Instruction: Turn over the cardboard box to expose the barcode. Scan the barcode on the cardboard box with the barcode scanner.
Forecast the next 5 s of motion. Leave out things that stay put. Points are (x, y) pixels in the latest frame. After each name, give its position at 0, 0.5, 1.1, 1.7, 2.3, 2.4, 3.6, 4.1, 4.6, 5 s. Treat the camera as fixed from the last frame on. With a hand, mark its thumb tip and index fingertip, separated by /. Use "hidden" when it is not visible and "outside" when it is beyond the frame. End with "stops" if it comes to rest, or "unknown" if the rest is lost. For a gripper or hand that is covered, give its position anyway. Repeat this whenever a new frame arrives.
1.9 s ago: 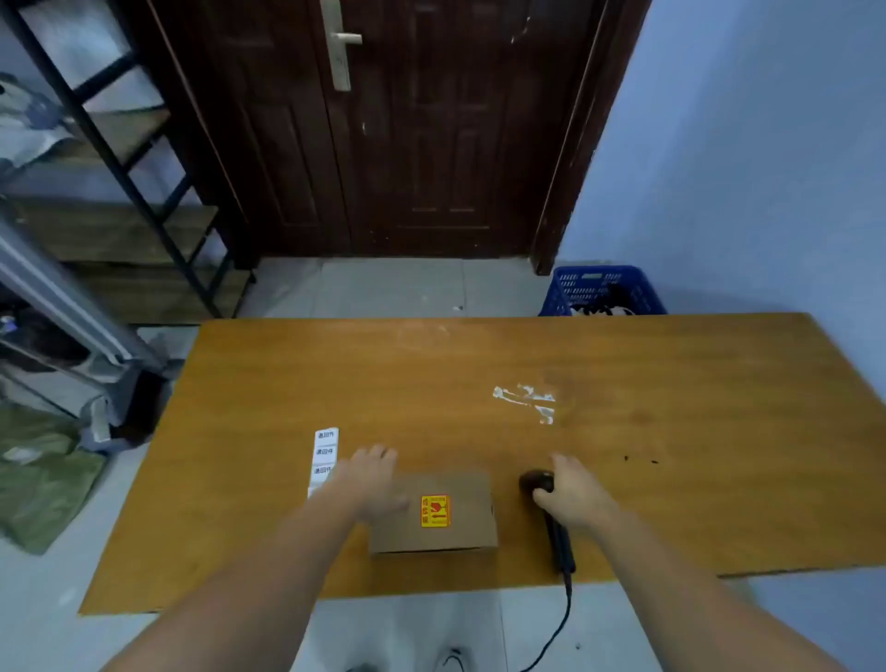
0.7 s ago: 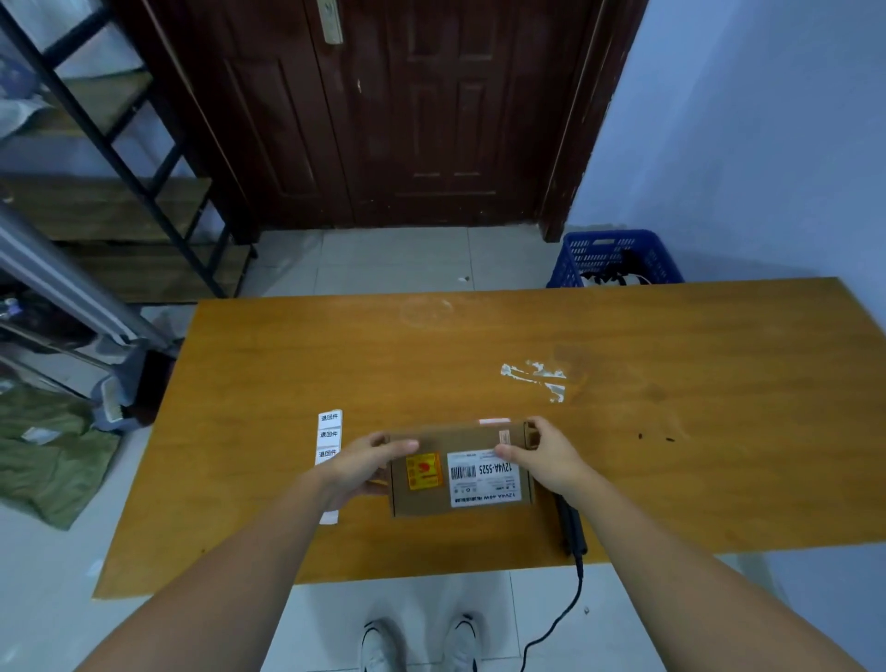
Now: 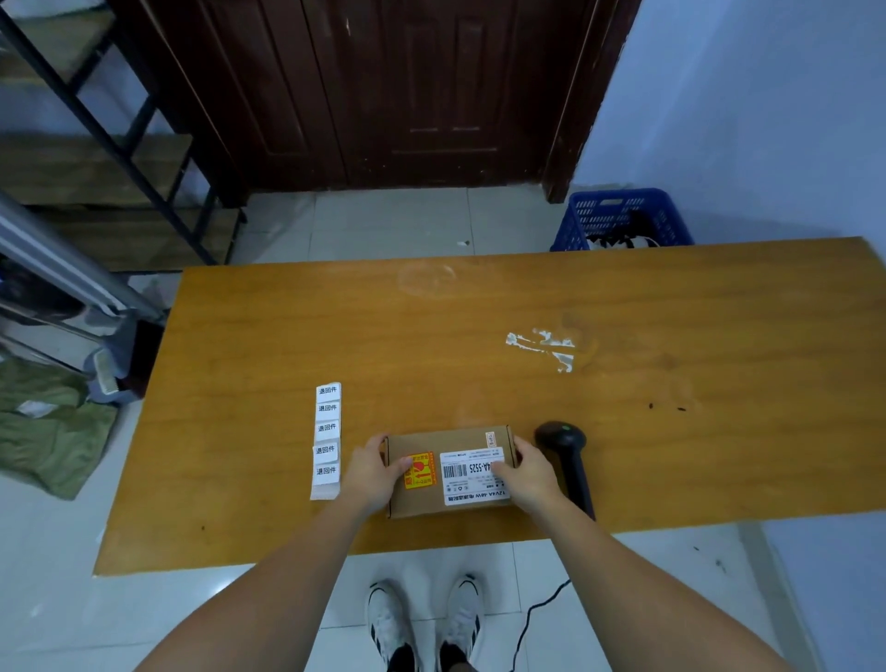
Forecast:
black barcode scanner: (570, 463) (570, 463) (570, 463) (570, 463) (574, 470) (569, 458) (466, 490) (468, 487) (541, 445) (558, 450)
left hand: (410, 457)/(387, 432) (421, 496)/(385, 502) (439, 436)/(428, 401) (420, 489)/(384, 442) (395, 488)/(368, 472) (394, 493)/(368, 476) (378, 495)/(360, 480) (380, 492)/(362, 477) (377, 495)/(360, 481) (370, 508)/(352, 494)
right hand: (493, 464)/(500, 439) (472, 446)/(498, 402) (488, 482)/(498, 488) (508, 448)/(514, 418) (561, 476)/(567, 482) (551, 460)/(556, 468) (463, 502)/(468, 510) (464, 503)/(469, 518) (527, 456)/(534, 458) (547, 458)/(558, 462)

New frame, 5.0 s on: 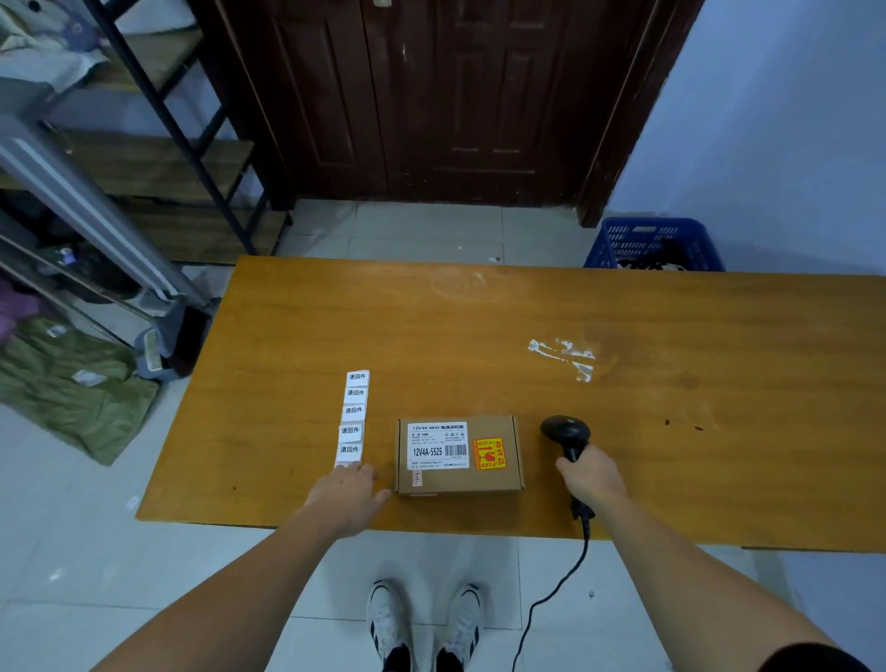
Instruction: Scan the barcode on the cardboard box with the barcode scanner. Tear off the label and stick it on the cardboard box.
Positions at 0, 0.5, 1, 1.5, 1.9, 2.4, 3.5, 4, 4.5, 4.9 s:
small white sticker label: (349, 450) (349, 450) (349, 450) (347, 450) (352, 452) (374, 434) (476, 426) stops
left hand: (389, 485)/(372, 472) (368, 471)/(353, 455) (331, 469)/(323, 449) (336, 457)/(338, 430) (339, 464)/(338, 433) (342, 434)/(344, 413) (473, 417)/(463, 427) (474, 420)/(469, 433) (474, 413)/(463, 423) (475, 432)/(459, 415)
right hand: (560, 458)/(570, 464) (556, 426)/(601, 419) (365, 462)/(370, 429) (351, 457)/(354, 446) (357, 453)/(359, 449) (381, 425)/(390, 429) (485, 423)/(486, 425) (488, 419)/(492, 423) (490, 413)/(500, 414) (488, 426)/(494, 413)

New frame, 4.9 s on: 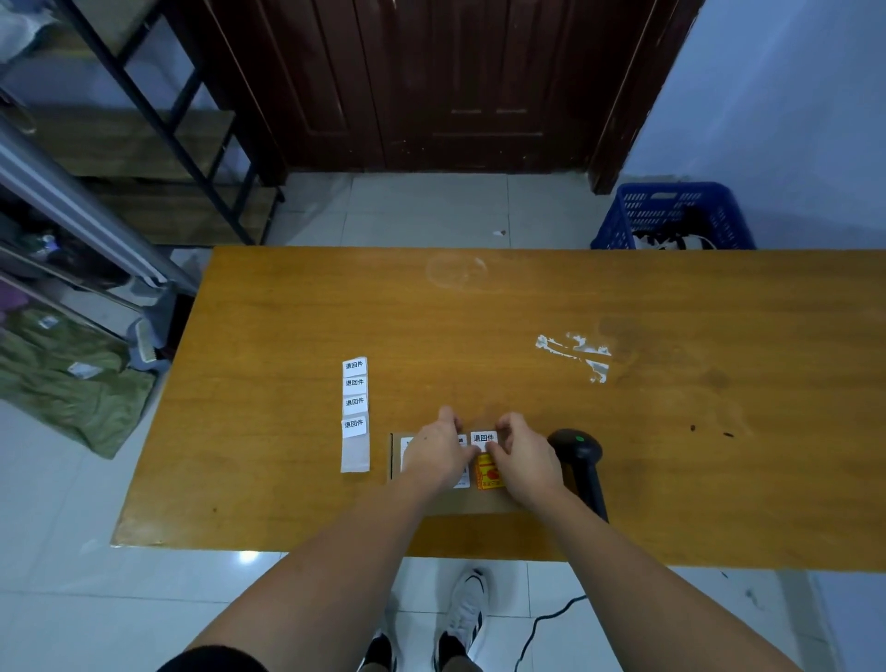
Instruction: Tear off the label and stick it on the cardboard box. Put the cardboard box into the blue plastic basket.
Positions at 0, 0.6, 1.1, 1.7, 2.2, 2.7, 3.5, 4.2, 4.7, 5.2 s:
small cardboard box: (457, 474) (457, 472) (444, 428) outside outside outside outside outside outside outside
small white sticker label: (483, 439) (484, 443) (472, 394) outside outside outside outside outside outside outside
left hand: (475, 445)/(457, 426) (415, 469)/(369, 485) (388, 437)/(353, 439) outside unknown
right hand: (490, 439)/(497, 423) (493, 467)/(531, 454) (478, 428)/(515, 416) outside outside outside outside outside outside outside

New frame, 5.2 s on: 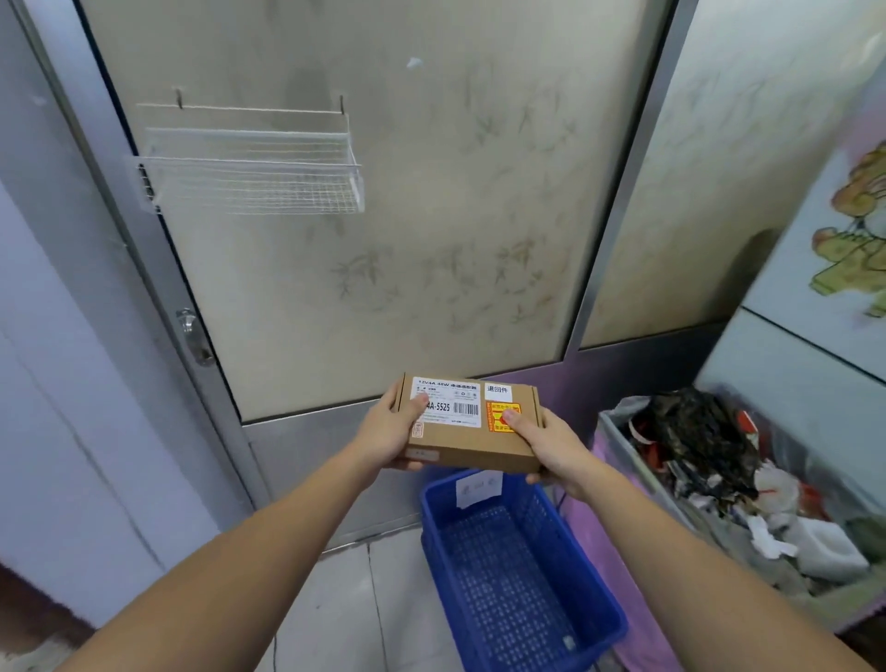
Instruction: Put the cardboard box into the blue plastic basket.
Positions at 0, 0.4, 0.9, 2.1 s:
small cardboard box: (468, 421) (486, 376) (549, 394) (504, 545)
small white sticker label: (497, 392) (514, 359) (578, 388) (518, 547)
left hand: (427, 393)/(421, 388) (457, 350)/(455, 345) (529, 366)/(521, 373) (488, 524)/(491, 519)
right hand: (502, 411)/(507, 413) (513, 374)/(523, 380) (575, 397)/(588, 413) (515, 562)/(523, 570)

